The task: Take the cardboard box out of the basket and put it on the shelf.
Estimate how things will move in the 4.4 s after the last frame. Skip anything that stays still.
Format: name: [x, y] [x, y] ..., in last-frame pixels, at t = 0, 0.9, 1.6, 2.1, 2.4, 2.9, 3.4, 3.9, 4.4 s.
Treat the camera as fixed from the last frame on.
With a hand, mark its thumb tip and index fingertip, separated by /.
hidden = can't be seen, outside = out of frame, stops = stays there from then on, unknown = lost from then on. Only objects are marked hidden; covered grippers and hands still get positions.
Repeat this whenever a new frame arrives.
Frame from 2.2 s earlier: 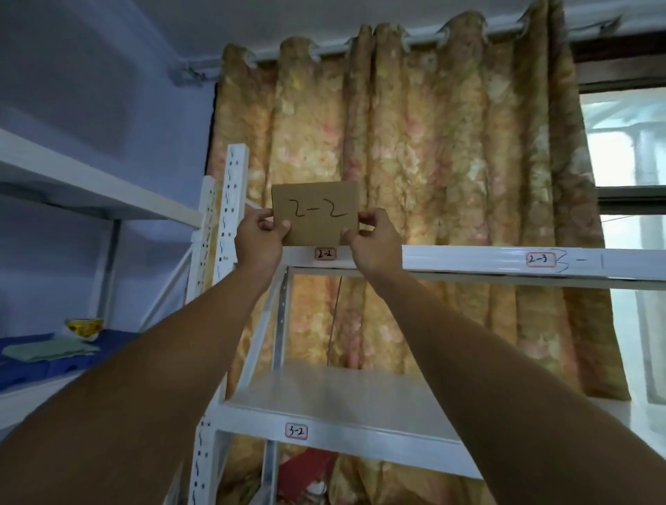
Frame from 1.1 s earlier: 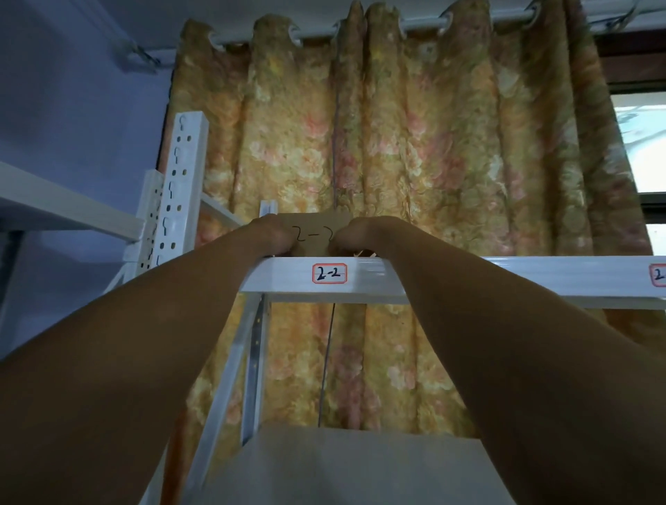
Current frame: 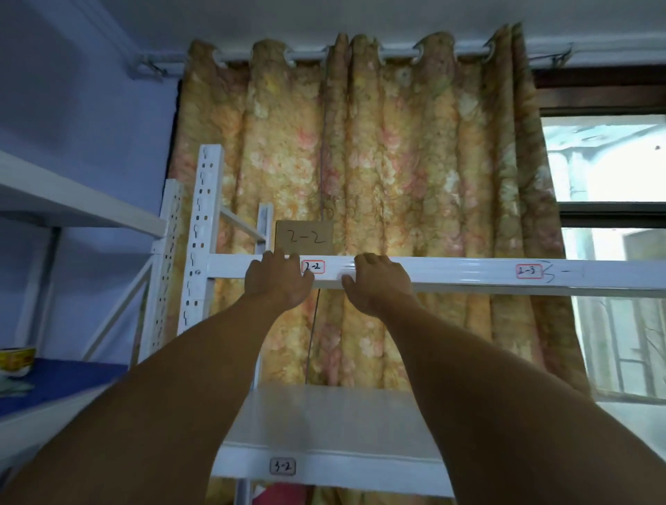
left hand: [308, 268]/[291, 263] outside/[475, 477] unknown
right hand: [345, 274]/[358, 263] outside unknown

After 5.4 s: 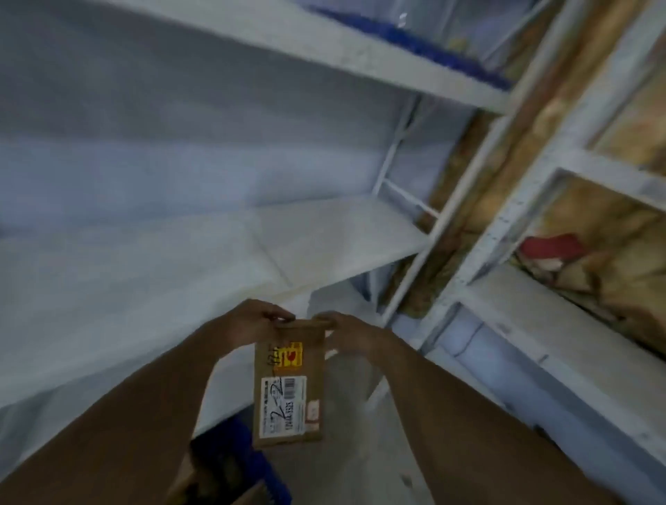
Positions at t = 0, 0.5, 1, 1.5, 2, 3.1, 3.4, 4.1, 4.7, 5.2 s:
flat cardboard box with barcode label and yellow sticker: [289, 383] outside hidden hidden hidden outside outside outside outside outside
left hand: [281, 347]/[290, 324] outside unknown
right hand: [315, 347]/[318, 326] outside unknown

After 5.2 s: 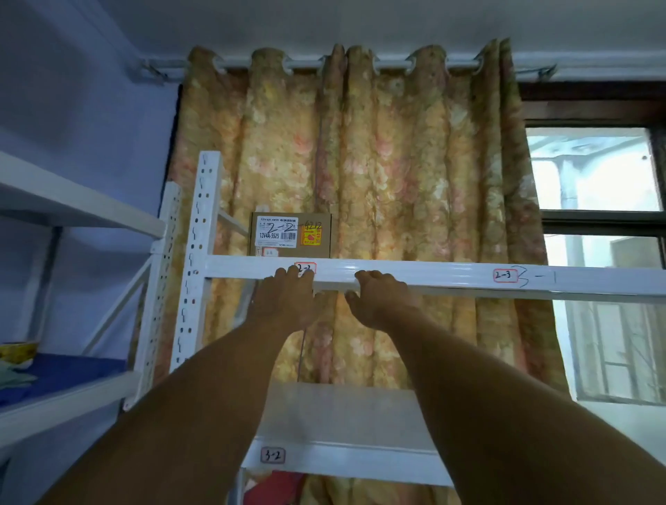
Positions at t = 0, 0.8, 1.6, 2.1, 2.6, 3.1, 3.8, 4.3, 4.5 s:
left hand: [322, 292]/[307, 277] outside/[428, 443] unknown
right hand: [348, 290]/[359, 277] outside/[556, 456] unknown

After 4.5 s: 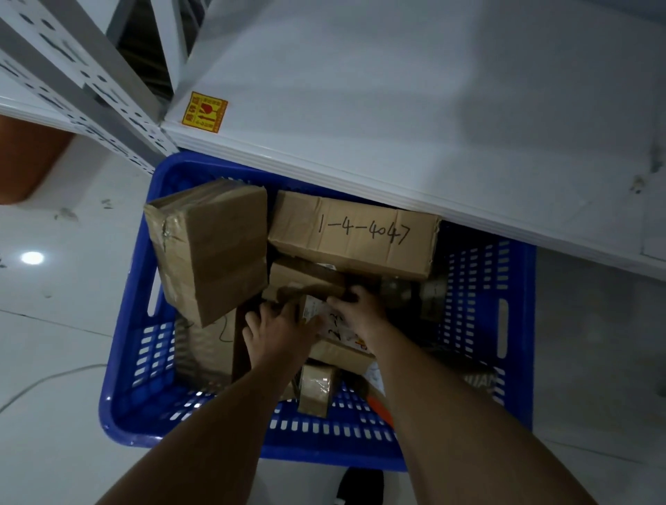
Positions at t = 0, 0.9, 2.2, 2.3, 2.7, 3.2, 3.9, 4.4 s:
small box with white label marked 2-2: [306, 281] [332, 289] hidden hidden hidden hidden hidden hidden
small box with white label marked 2-3: [338, 335] [335, 361] hidden hidden hidden hidden hidden hidden
left hand: [322, 314]/[300, 306] [333, 382]/[306, 319] unknown
right hand: [326, 296]/[346, 285] [336, 319]/[365, 287] unknown

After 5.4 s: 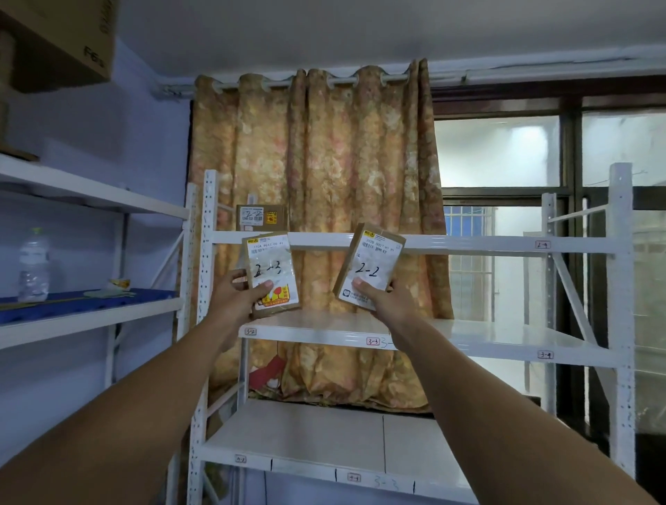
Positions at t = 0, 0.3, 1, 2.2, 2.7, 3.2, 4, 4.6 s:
small box with white label marked 2-2: [368, 267] [328, 256] [263, 208] [253, 211] stops
small box with white label marked 2-3: [271, 273] [238, 265] [219, 240] [223, 246] [232, 242] [262, 231] [361, 207] [359, 218]
left hand: [272, 284]/[255, 272] [239, 275]/[226, 265] [218, 247]/[209, 239] [221, 250]/[214, 243] [230, 248]/[225, 241] [261, 237]/[253, 230] [353, 220]/[348, 208] [350, 224]/[352, 225]
right hand: [349, 281]/[366, 278] [311, 265]/[324, 264] [253, 218]/[268, 218] [245, 221]/[258, 221] [243, 225]/[257, 223] [271, 225]/[275, 229] [369, 219]/[372, 211] [363, 223]/[366, 224]

